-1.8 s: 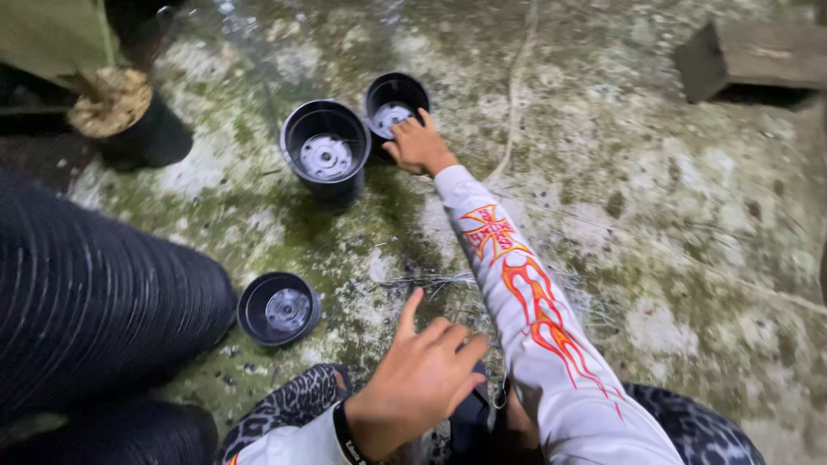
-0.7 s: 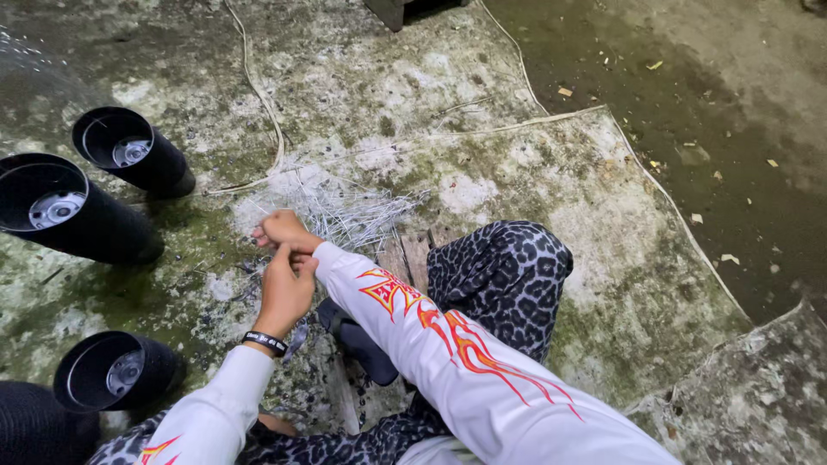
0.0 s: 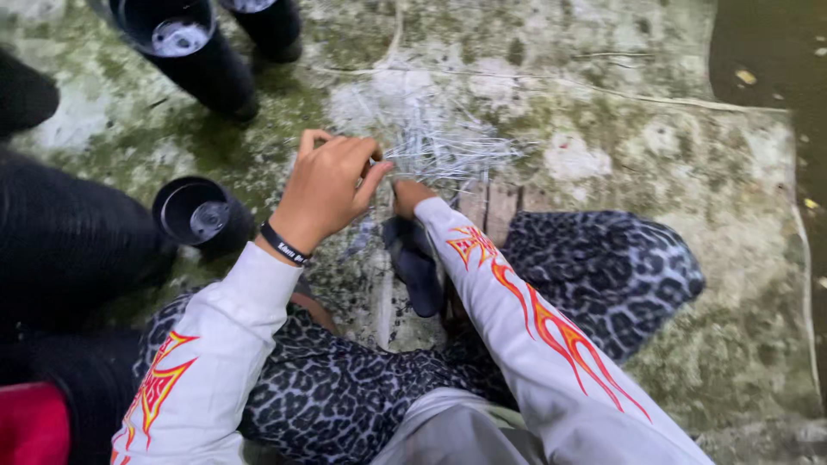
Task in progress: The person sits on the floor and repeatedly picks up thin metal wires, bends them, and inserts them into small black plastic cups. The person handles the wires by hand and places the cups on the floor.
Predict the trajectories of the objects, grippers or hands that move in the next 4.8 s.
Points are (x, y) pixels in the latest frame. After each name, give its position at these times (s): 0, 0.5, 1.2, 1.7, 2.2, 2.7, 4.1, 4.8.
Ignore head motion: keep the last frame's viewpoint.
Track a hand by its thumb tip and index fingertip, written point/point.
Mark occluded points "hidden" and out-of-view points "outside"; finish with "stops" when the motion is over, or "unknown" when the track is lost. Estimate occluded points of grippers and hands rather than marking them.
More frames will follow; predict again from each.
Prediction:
bundle of thin metal wires: (442, 142) (442, 142) (463, 95) (481, 52) (402, 139) (411, 100) stops
left hand: (385, 167)/(372, 159) (368, 159)/(359, 148) (362, 180)/(352, 171) (362, 197)/(354, 181) (376, 214)/(374, 186) (377, 229)/(375, 206) (368, 227)/(362, 208) (369, 230)/(366, 207)
right hand: (398, 199)/(397, 189) (415, 189)/(438, 178) (450, 96)/(445, 105) (507, 25)/(497, 23) (367, 190)/(390, 162) (503, 141)/(505, 143) (522, 167)/(520, 171) (491, 163)/(501, 156)

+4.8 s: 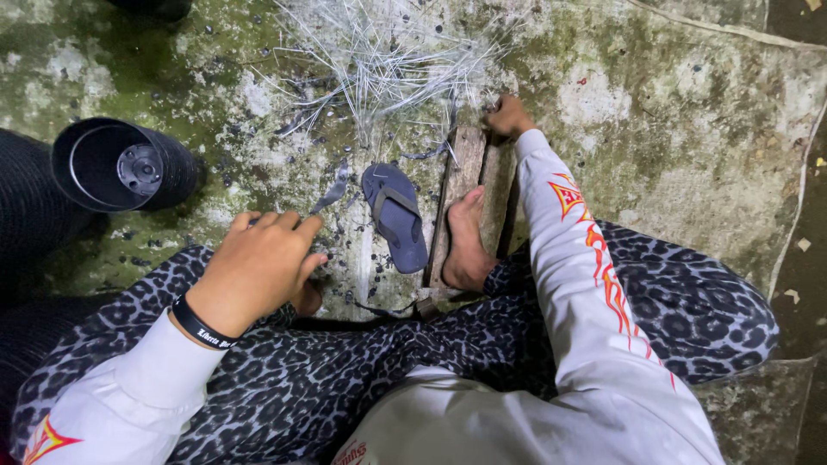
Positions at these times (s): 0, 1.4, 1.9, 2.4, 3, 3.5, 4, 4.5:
bundle of thin metal wires: (375, 71) (375, 71) (372, 44) (364, 54) (377, 62) (377, 62) outside (390, 15)
right hand: (479, 116)/(492, 107) (481, 110)/(484, 106) (489, 33)/(493, 28) (484, 38)/(515, 14) (403, 92)/(395, 81) (377, 126)/(391, 86) outside (386, 0)/(396, 7)

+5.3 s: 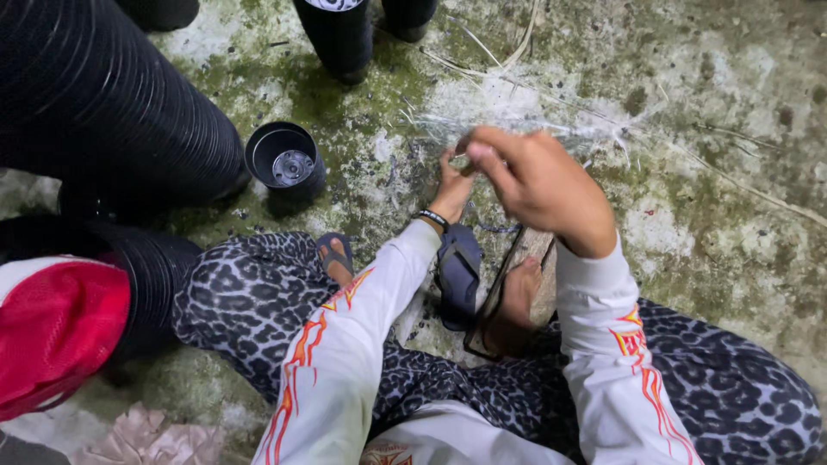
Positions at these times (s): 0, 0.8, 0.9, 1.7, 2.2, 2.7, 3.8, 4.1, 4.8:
bundle of thin metal wires: (510, 129) (455, 131) (457, 136) (469, 140) (438, 127) (420, 125) (460, 166) (459, 167) (449, 179)
left hand: (479, 160)/(460, 146) (433, 125)/(426, 115) (433, 127)/(425, 119) (455, 125)/(438, 103) (458, 114)/(424, 91) (486, 151)/(476, 107) (451, 167)/(451, 160) (457, 171)/(455, 163) (546, 250)/(576, 227)
right hand: (471, 150)/(471, 155) (461, 262)/(497, 203) (458, 278)/(485, 227) (511, 290)/(507, 261) (471, 160)/(489, 134) (535, 105)/(521, 114) (489, 166)/(487, 130) (483, 157)/(488, 147) (499, 176)/(489, 170)

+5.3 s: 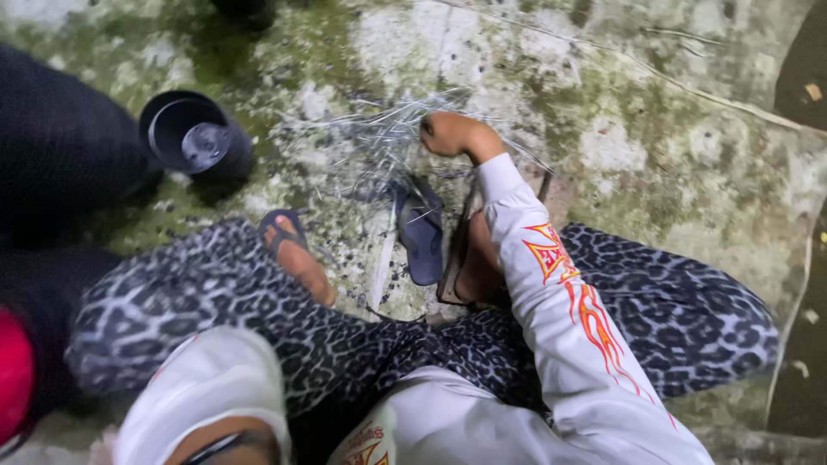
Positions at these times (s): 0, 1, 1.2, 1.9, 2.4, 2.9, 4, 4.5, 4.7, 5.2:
bundle of thin metal wires: (388, 139) (401, 111) (401, 111) (417, 106) (434, 99) (414, 117) stops
left hand: (540, 271)/(579, 229) (462, 318)/(475, 225) (466, 304)/(493, 219) (373, 97)/(357, 70) (354, 137)/(345, 134) (374, 169)/(378, 176) (366, 168)/(378, 172) (373, 158)/(381, 165) (376, 158)/(383, 164) (367, 161)/(377, 168)
right hand: (424, 141)/(423, 136) (413, 158)/(423, 164) (411, 157)/(414, 162) (424, 93)/(418, 99) (386, 190)/(387, 185) (365, 198)/(359, 196) (395, 164)/(407, 136) (399, 130)/(408, 129) (402, 122)/(413, 121) (420, 128)/(422, 125)

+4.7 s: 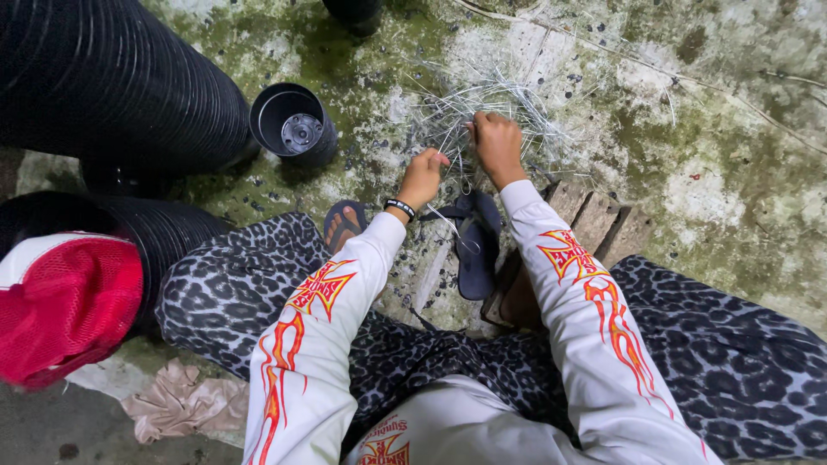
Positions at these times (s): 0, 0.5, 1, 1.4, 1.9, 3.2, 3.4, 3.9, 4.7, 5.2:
single thin metal wire: hidden hidden hidden hidden hidden hidden hidden (436, 147) (411, 42) (338, 49)
left hand: (438, 154)/(444, 162) (429, 156)/(438, 164) (415, 130)/(416, 130) (421, 127)/(421, 127) (430, 140)/(430, 157) (413, 136)/(416, 142) (421, 146)/(420, 147) (431, 154)/(429, 151) (402, 48)/(415, 59) (309, 1)/(327, 7)
right hand: (468, 123)/(479, 123) (484, 131)/(487, 128) (467, 138)/(469, 117) (454, 133)/(461, 120) (442, 141)/(441, 134) (444, 147)/(440, 140) (444, 146)/(441, 139) (442, 152)/(435, 142) (407, 143)/(406, 104) (400, 142)/(391, 145)

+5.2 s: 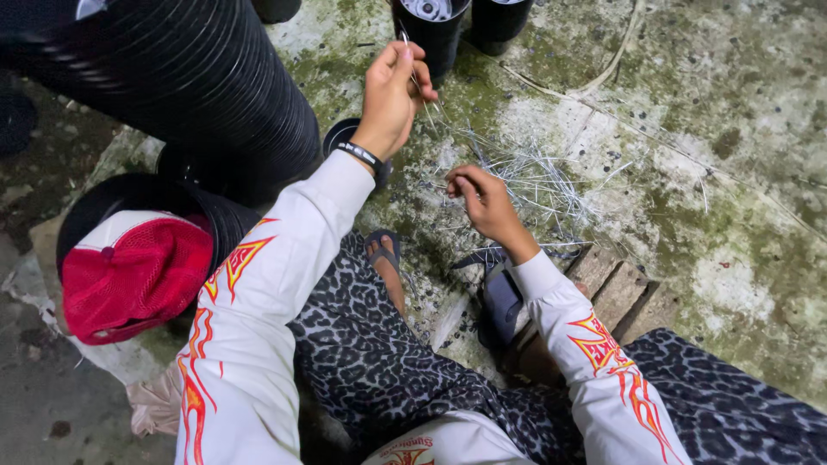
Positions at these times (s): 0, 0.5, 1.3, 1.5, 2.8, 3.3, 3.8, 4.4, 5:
single thin metal wire: (421, 90) (421, 95) (454, 103) (423, 84) (428, 88) (507, 96) (506, 122) (557, 198) (562, 193)
left hand: (407, 48)/(420, 55) (387, 39)/(409, 36) (454, 97)/(460, 101) (420, 57)/(428, 63) (371, 23)/(387, 34) (431, 107)/(437, 123) (405, 96)/(396, 119) (468, 216)/(463, 238) (496, 242)/(479, 261)
right hand: (458, 178)/(448, 179) (460, 174)/(455, 181) (460, 156)/(455, 166) (455, 167)/(453, 173) (495, 150)/(494, 151) (575, 122)/(574, 121) (615, 126)/(621, 137) (653, 118)/(644, 148) (635, 124)/(639, 150)

